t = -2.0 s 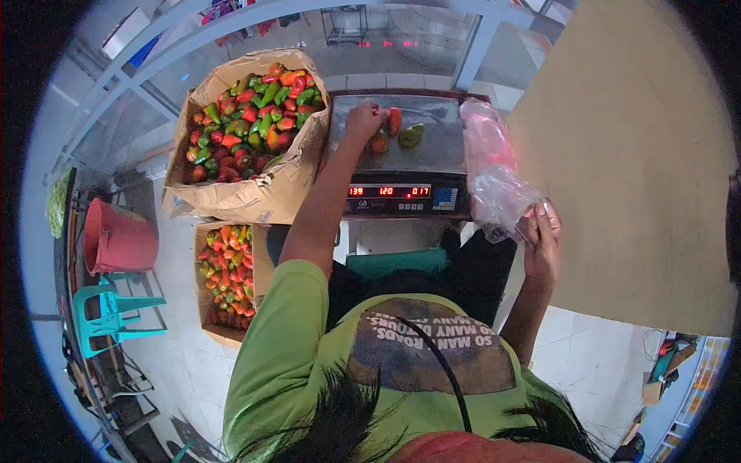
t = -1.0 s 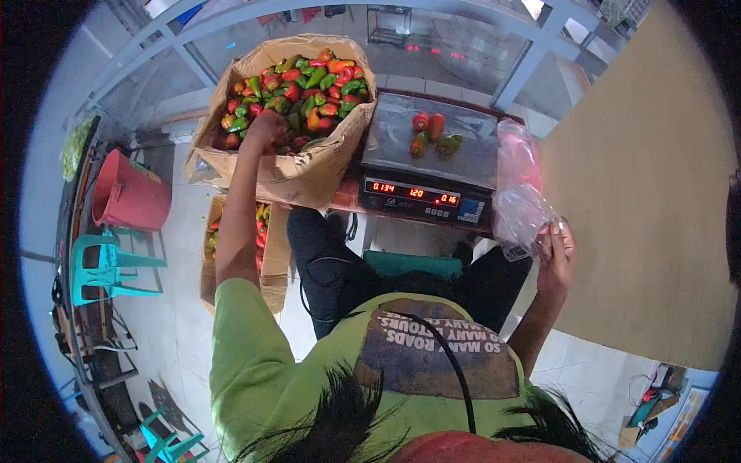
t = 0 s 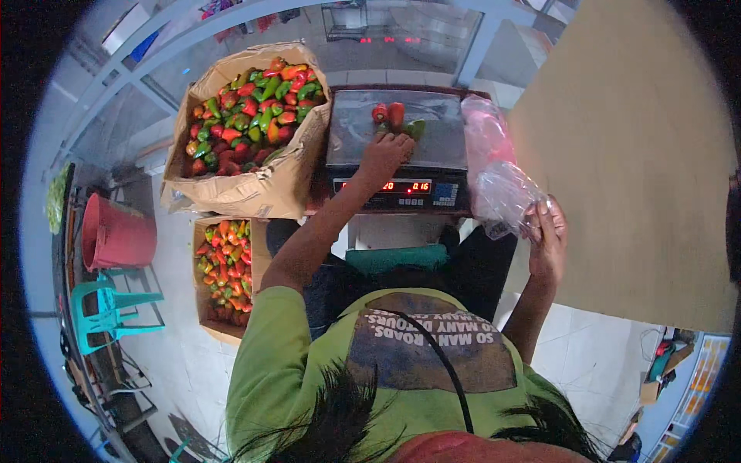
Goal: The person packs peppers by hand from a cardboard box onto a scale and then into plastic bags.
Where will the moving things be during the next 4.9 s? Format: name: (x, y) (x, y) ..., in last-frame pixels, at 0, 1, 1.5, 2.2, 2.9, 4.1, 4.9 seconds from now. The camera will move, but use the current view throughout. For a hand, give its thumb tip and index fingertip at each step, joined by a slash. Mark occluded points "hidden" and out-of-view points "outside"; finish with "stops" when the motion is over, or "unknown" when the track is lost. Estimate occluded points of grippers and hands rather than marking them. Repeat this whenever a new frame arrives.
clear plastic bag: (507, 194) (387, 235) (425, 225) (433, 221) (429, 216) (449, 216) (426, 224)
left hand: (403, 157)/(408, 145) (386, 224)/(390, 201) (321, 136)/(323, 131) (407, 150)/(405, 139) (305, 99)/(294, 85) (399, 143)/(390, 131) (412, 205)/(406, 191)
right hand: (543, 199)/(532, 208) (399, 266)/(393, 261) (430, 249)/(429, 239) (439, 246)/(440, 238) (437, 239)/(435, 229) (455, 240)/(453, 226) (435, 252)/(432, 243)

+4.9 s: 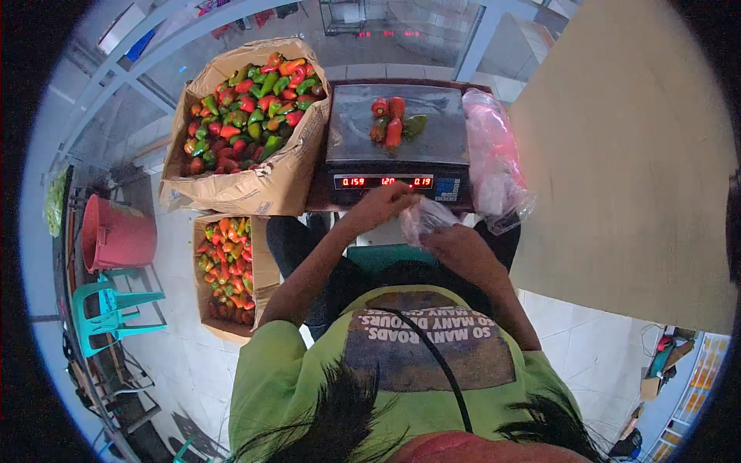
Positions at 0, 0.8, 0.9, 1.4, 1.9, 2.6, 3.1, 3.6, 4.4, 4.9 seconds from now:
clear plastic bag: (426, 220) (410, 217) (413, 216) (416, 213) stops
left hand: (412, 201)/(406, 187) (310, 159)/(313, 151) (269, 141)/(269, 135) (257, 147)/(255, 135) (255, 134)/(250, 125) (237, 119)/(240, 111) (262, 151)/(262, 143) (264, 160)/(265, 139) (254, 126)/(247, 122) (237, 108)/(244, 111)

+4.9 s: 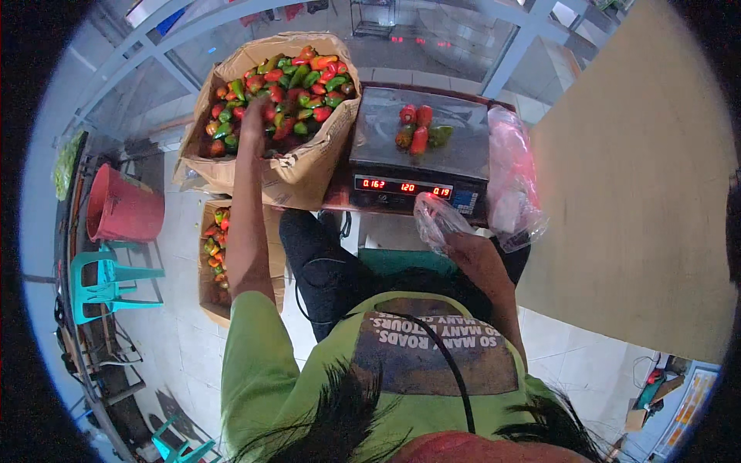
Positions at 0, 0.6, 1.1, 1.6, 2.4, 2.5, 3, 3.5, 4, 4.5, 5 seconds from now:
clear plastic bag: (439, 221) (445, 220) (442, 219) (442, 219) (440, 220) (440, 219) (449, 221) (479, 209) (447, 215) (405, 204) (416, 207)
glossy red pepper: hidden hidden hidden hidden (297, 118) (344, 109) (418, 121) stops
left hand: (265, 96)/(272, 99) (283, 89)/(285, 90) (291, 121)/(296, 120) (304, 119)/(303, 113) (300, 103)/(308, 97) (350, 102)/(355, 95) (422, 127)/(424, 112) (412, 121)/(412, 109) (427, 165)/(428, 148) (378, 199)/(376, 185) (395, 198)/(390, 186)
right hand: (448, 249)/(447, 239) (452, 250)/(455, 240) (449, 248)/(450, 238) (450, 248)/(451, 238) (450, 249)/(451, 240) (451, 248)/(451, 238) (457, 250)/(457, 241) (485, 242)/(488, 233) (461, 240)/(460, 231) (445, 139)/(450, 127) (432, 131)/(443, 122)

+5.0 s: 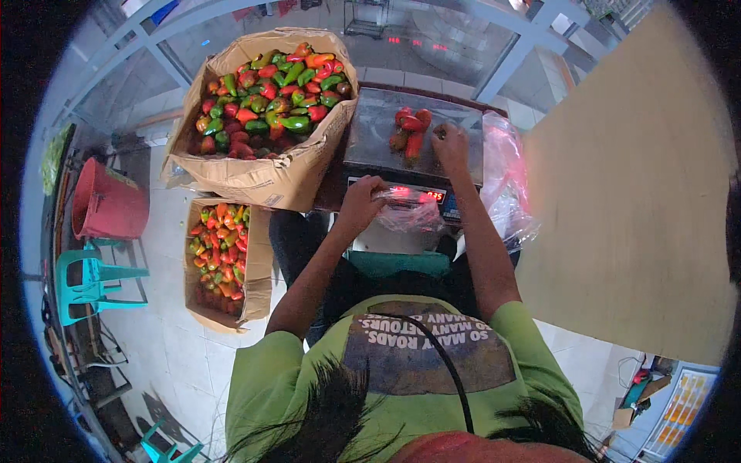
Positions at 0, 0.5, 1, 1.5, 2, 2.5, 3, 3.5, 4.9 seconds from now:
clear plastic bag: (409, 211) (407, 202) (401, 187) (414, 185) (409, 223) (400, 213) (392, 202) stops
small red pepper: (402, 115) (402, 115) (402, 115) (402, 115) (402, 115) (402, 115) (402, 115) (402, 115) (417, 119)
red-orange pepper: (423, 118) (423, 118) (423, 118) (423, 118) (423, 118) (415, 117) (416, 156) (417, 210) hidden
green pepper: (440, 132) (446, 141) (453, 151) (417, 212) hidden hidden hidden hidden hidden
green-orange pepper: (397, 140) (397, 140) (397, 140) (397, 140) (397, 140) (397, 140) (397, 140) (397, 140) (414, 129)
long orange-red pepper: (413, 145) (417, 145) (460, 143) (425, 204) hidden hidden hidden hidden hidden
glossy red pepper: (411, 123) (411, 123) (411, 123) (411, 123) (411, 123) (409, 123) (407, 158) (402, 207) hidden
left hand: (388, 201)/(383, 189) (386, 193)/(382, 182) (381, 177)/(376, 168) (414, 186)/(413, 174) (398, 202)/(396, 198) (393, 200)/(390, 208) (381, 184)/(382, 188) (392, 194)/(388, 199) (376, 173)/(384, 183)
right hand: (426, 134)/(437, 126) (413, 142)/(435, 134) (463, 134)/(451, 131) (428, 180)/(408, 180) (409, 208)/(402, 198) (401, 124)/(415, 101) (426, 126)/(436, 114) (413, 188)/(396, 194) (409, 132)/(414, 120)

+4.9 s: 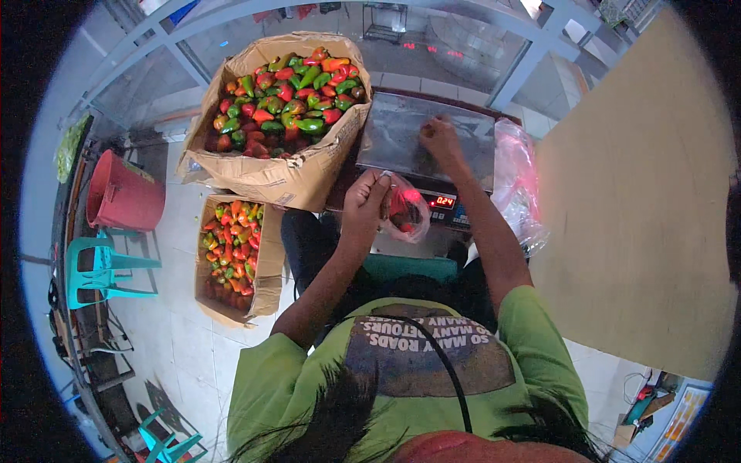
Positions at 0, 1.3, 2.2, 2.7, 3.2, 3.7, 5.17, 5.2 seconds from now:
clear plastic bag: (403, 210) (404, 204) (423, 195) (415, 191) (423, 165) (412, 178) (431, 188) (432, 189)
left hand: (386, 176)/(394, 186) (390, 160)/(392, 173) (392, 164)/(399, 152) (377, 135)/(373, 139) (374, 84)/(383, 120) (359, 113)/(360, 87) (427, 187)/(432, 204) (428, 187)/(434, 204)
right hand: (422, 137)/(427, 126) (427, 214)/(423, 194) (442, 191)/(457, 175) (454, 150)/(469, 142) (561, 97)/(554, 74) (414, 163)/(408, 161) (500, 134)/(483, 121) (515, 134)/(498, 118)

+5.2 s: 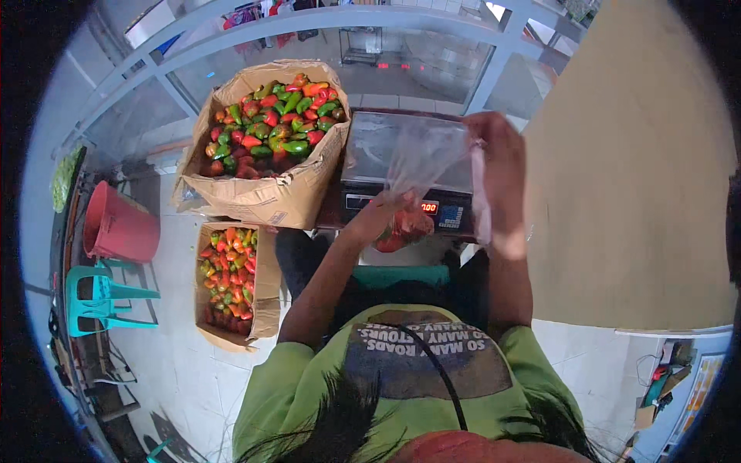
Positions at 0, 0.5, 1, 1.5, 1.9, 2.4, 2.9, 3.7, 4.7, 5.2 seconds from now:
clear plastic bag: (415, 191) (419, 202) (432, 205) (430, 193) (430, 186) (426, 193) (431, 184) (445, 202) (410, 214) (422, 208)
left hand: (411, 191)/(419, 207) (425, 199)/(435, 205) (424, 186)/(426, 188) (412, 175)/(418, 165) (430, 180)/(431, 159) (411, 202)/(405, 185) (417, 195)/(418, 168) (462, 201)/(459, 193) (424, 212)/(429, 196) (435, 199)/(435, 212)
right hand: (483, 129)/(468, 118) (421, 154)/(412, 161) (440, 136)/(430, 141) (453, 162)/(441, 151) (444, 165)/(438, 157) (449, 148)/(448, 151) (457, 151)/(453, 154) (460, 138)/(453, 125) (420, 197)/(415, 180) (559, 147)/(548, 135)

